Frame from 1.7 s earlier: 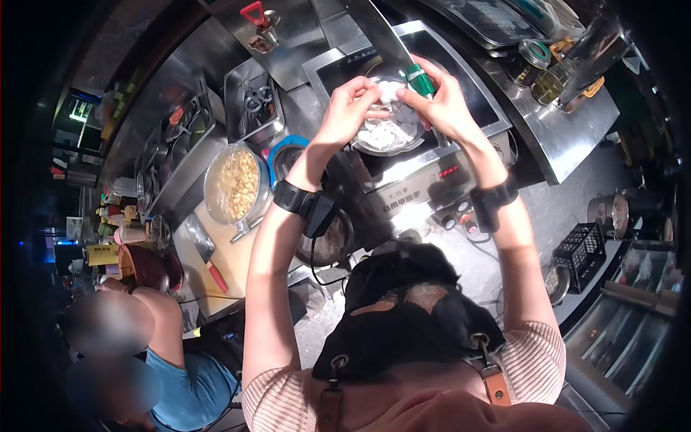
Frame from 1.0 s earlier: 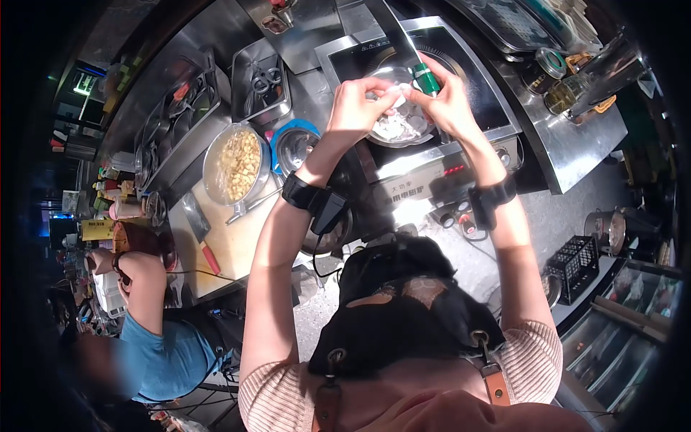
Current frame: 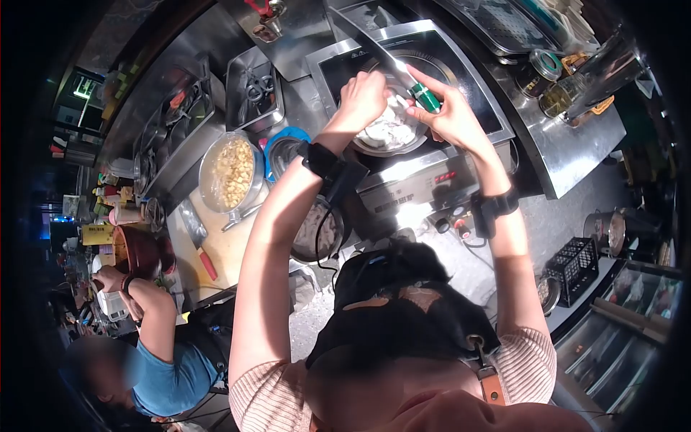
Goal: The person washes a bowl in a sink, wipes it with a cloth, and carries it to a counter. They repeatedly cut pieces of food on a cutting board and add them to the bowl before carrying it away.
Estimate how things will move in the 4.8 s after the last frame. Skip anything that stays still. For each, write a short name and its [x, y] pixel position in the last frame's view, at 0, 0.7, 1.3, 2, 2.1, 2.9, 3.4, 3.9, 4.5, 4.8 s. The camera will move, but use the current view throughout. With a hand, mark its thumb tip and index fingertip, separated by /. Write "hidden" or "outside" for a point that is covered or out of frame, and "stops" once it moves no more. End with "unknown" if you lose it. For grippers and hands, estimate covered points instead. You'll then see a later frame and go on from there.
green-handled cleaver: [383, 56] [396, 50] [431, 58] [331, 114] [294, 161] [253, 265] [256, 255] [252, 259] [257, 258] [248, 252]
white squid piece: hidden [385, 91] [381, 81] [210, 205] [217, 239] [250, 251] [251, 246] stops
left hand: [386, 95]/[380, 87] [389, 92]/[395, 89] [385, 80]/[389, 66] [214, 206]/[208, 189] [219, 243]/[212, 226] [258, 266]/[254, 260] [258, 257]/[254, 256] [260, 257]/[256, 254] stops
right hand: [411, 115]/[408, 72] [429, 105]/[426, 56] [440, 116]/[447, 77] [365, 191]/[367, 166] [331, 221]/[330, 197] [280, 289]/[273, 271] [285, 284]/[276, 266] [280, 290]/[271, 270] [288, 294]/[278, 273] [279, 286]/[270, 265]

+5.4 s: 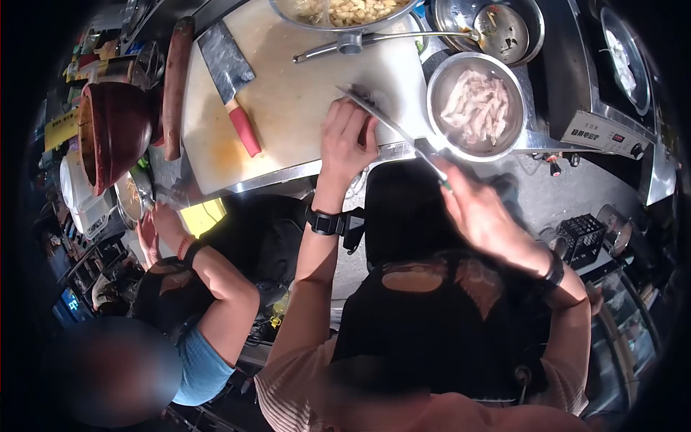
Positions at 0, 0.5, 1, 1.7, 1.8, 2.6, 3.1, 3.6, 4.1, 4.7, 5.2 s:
green-handled cleaver: [391, 126] [355, 99] [427, 130] [457, 127] [528, 110] hidden hidden hidden hidden [580, 80] [393, 121]
white squid piece: [366, 103] [369, 102] [361, 98] [353, 80] [421, 34] hidden hidden hidden hidden hidden hidden
left hand: [370, 119]/[369, 111] [373, 120]/[369, 120] [359, 113]/[349, 105] [369, 89]/[341, 57] [439, 52]/[412, 6] [623, 47]/[618, 35] [617, 47]/[610, 31] unknown
right hand: [442, 188]/[435, 151] [413, 161]/[406, 132] [473, 197]/[468, 163] [504, 190]/[484, 153] [563, 197]/[544, 158] [667, 197]/[663, 176] [670, 186]/[666, 167] [671, 191]/[666, 172] [663, 187]/[659, 173] [602, 173]/[590, 152] [448, 193]/[445, 155]

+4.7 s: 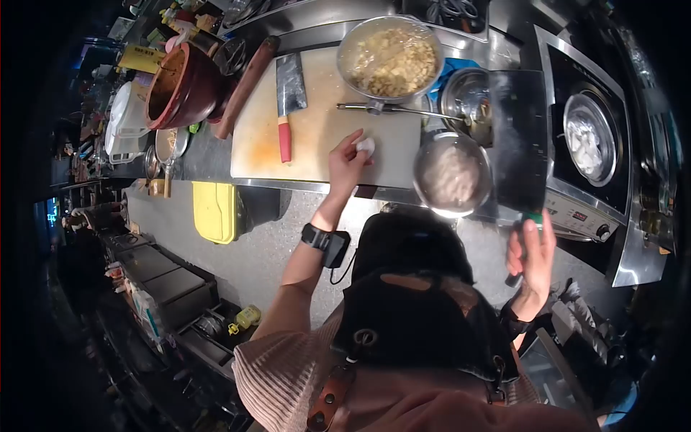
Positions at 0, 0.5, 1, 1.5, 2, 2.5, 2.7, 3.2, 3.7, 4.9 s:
green-handled cleaver: [519, 151] [385, 164] [394, 169] [368, 162] [364, 171] [365, 164] [343, 134] [342, 144] [448, 170] [606, 257]
white squid piece: [365, 146] [363, 149] [372, 153] [363, 151] [365, 149] [365, 148] [365, 142] [363, 145] [367, 155] [605, 140]
left hand: [367, 150]/[364, 131] [345, 159]/[356, 150] [362, 151]/[372, 144] [352, 160]/[359, 153] [353, 159]/[357, 155] [353, 158]/[357, 153] [352, 159]/[357, 153] [349, 154]/[351, 149] [357, 159]/[367, 148] [600, 139]/[604, 132]
right hand: [529, 220]/[523, 207] [406, 219]/[412, 195] [408, 228]/[416, 206] [385, 220]/[392, 195] [380, 233]/[387, 204] [385, 218]/[389, 194] [366, 187]/[368, 166] [373, 192]/[375, 169] [459, 237]/[462, 216] [583, 300]/[581, 285]

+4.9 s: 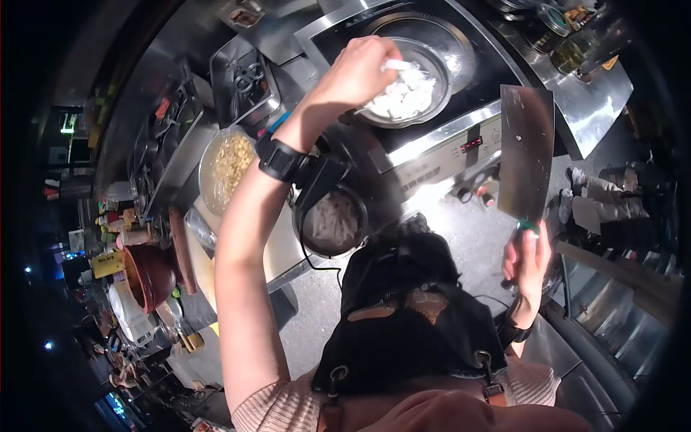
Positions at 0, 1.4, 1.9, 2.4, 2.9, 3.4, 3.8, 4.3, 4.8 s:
green-handled cleaver: [526, 160] [528, 150] [506, 151] [336, 186] [271, 267] [231, 256] [265, 266] [256, 258] [262, 259]
white squid piece: hidden [403, 67] [360, 63] [263, 246] [265, 247] [266, 244] stops
left hand: [390, 74]/[391, 59] [416, 62]/[409, 67] [366, 67]/[365, 65] [258, 246]/[259, 240] [262, 262]/[259, 251] [266, 260]/[264, 249] stops
right hand: [529, 230]/[519, 214] [537, 218]/[529, 200] [515, 227]/[507, 218] [377, 250]/[372, 231] [293, 286]/[287, 265] [267, 296]/[259, 272] [293, 287]/[285, 268] stops

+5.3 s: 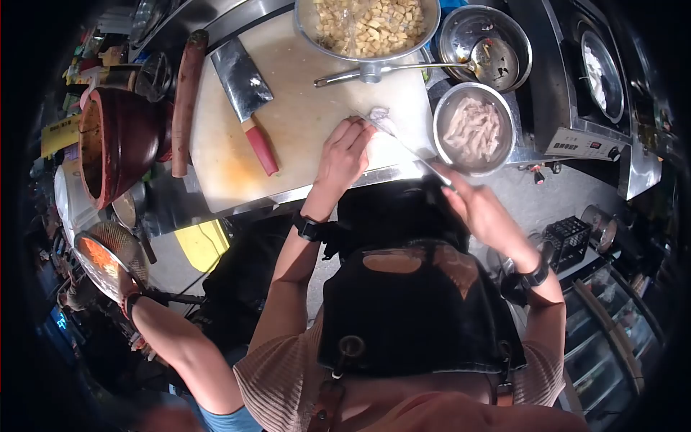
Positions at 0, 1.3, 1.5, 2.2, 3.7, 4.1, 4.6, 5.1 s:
green-handled cleaver: [407, 149] [586, 146] [618, 166] [630, 178] [629, 166] [627, 162] [630, 160] [631, 152]
white squid piece: hidden hidden hidden hidden hidden [631, 86] [631, 77] [626, 64]
left hand: [364, 141]/[373, 127] [389, 131]/[396, 117] [385, 119]/[387, 110] [616, 89]/[626, 89] [632, 97]/[626, 80] [637, 94]/[627, 78] [641, 83]/[627, 67] [631, 73]/[619, 60]
right hand: [444, 187]/[437, 157] [584, 222]/[581, 200] [610, 225]/[605, 205] [626, 219]/[617, 205] [625, 209]/[616, 201] [621, 207]/[615, 199] [627, 205]/[617, 194] [626, 202]/[617, 191]

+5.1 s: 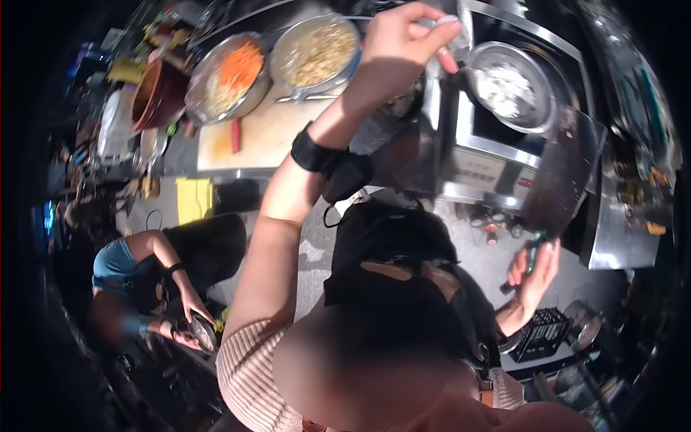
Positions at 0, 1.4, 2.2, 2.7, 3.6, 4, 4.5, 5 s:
green-handled cleaver: [563, 178] [383, 113] [335, 138] [330, 140] [311, 157] [315, 158] [311, 145] [309, 138]
white squid piece: [450, 30] [287, 127] [312, 130] [311, 134] [311, 126] [316, 124] stops
left hand: [451, 35]/[447, 33] [276, 134]/[276, 130] [310, 138]/[312, 143] [297, 152]/[307, 143] [302, 146]/[307, 141] [311, 140]/[311, 133] stops
right hand: [549, 242]/[540, 230] [410, 172]/[404, 164] [366, 181]/[370, 164] [362, 190]/[362, 160] [321, 204]/[328, 180] [320, 204]/[330, 182] [318, 195]/[328, 174] [320, 189]/[330, 171]

